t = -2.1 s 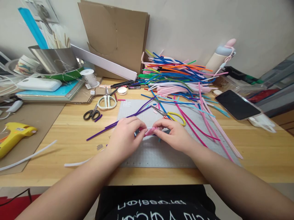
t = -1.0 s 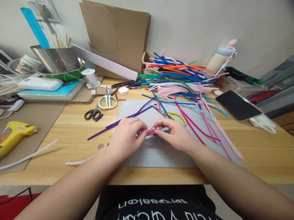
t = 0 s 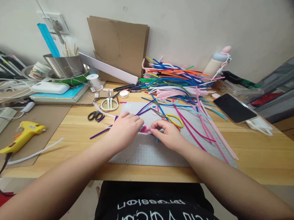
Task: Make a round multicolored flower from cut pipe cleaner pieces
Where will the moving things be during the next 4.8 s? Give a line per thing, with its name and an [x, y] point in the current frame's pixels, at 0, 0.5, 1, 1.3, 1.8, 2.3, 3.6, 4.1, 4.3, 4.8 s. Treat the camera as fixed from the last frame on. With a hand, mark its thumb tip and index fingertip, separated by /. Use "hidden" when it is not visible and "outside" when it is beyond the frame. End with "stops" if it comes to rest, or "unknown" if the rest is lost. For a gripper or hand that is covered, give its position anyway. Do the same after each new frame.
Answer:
multicolored strip of pipe cleaner pieces on white stems: [145, 130] [150, 133] [148, 132] [148, 133] [148, 133] stops
left hand: [140, 128]/[142, 127] [148, 130]/[148, 131] [146, 128]/[146, 131] [146, 129]/[145, 132] [146, 129]/[145, 132] [146, 129]/[145, 132] [148, 131]/[145, 135] [146, 131]/[145, 134] [147, 131]/[145, 134] [149, 132]/[151, 131]

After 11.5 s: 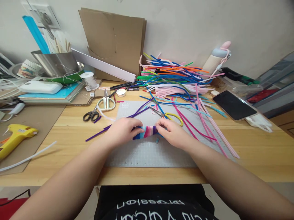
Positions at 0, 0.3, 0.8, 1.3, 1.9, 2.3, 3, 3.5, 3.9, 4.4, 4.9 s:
left hand: [142, 129]/[141, 129] [145, 133]/[144, 125] [150, 135]/[150, 129] [150, 133]/[148, 135] [149, 132]/[147, 135] [136, 127]/[133, 126] [139, 131]/[139, 122] [141, 130]/[144, 121] [151, 131]/[149, 131] [149, 130]/[146, 130] [148, 130]/[149, 128]
right hand: [157, 127]/[159, 131] [155, 126]/[157, 132] [153, 128]/[154, 133] [151, 129]/[153, 134] [157, 124]/[156, 129] [160, 120]/[162, 123] [155, 129]/[157, 135] [157, 128]/[160, 133] [151, 129]/[154, 134] [157, 127]/[160, 132] [154, 126]/[158, 132]

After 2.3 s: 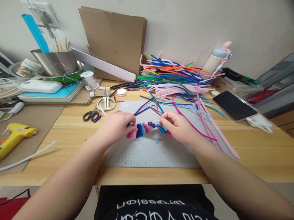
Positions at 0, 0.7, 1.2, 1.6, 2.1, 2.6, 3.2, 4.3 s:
multicolored strip of pipe cleaner pieces on white stems: [142, 129] [145, 128] [147, 129] [149, 134] [149, 133] [151, 135] [143, 134] [145, 139]
left hand: [136, 127]/[133, 126] [139, 131]/[139, 122] [141, 130]/[144, 121] [151, 131]/[149, 131] [149, 130]/[146, 130] [148, 130]/[149, 128] [139, 126]/[141, 126] [146, 127]/[150, 124]
right hand: [160, 120]/[162, 123] [155, 129]/[157, 135] [157, 128]/[160, 134] [151, 129]/[155, 134] [157, 127]/[160, 132] [154, 126]/[158, 132] [151, 136]/[149, 124] [146, 134]/[147, 132]

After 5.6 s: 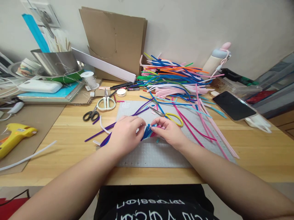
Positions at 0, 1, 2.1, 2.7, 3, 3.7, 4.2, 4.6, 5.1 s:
multicolored strip of pipe cleaner pieces on white stems: [146, 134] [146, 133] [146, 138] [145, 137] [145, 137] stops
left hand: [143, 126]/[144, 128] [144, 127]/[145, 129] [147, 131]/[148, 132] [145, 129]/[144, 130] [145, 129]/[145, 131] [148, 130]/[149, 128] [145, 130]/[147, 131] [147, 131]/[148, 132] [144, 129]/[145, 130]

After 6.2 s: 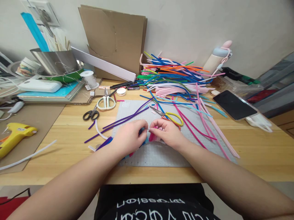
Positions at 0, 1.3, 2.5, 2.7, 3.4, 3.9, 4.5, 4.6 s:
multicolored strip of pipe cleaner pieces on white stems: [144, 141] [144, 140] [141, 144] [141, 143] [141, 146] [141, 144] [141, 147] [141, 147]

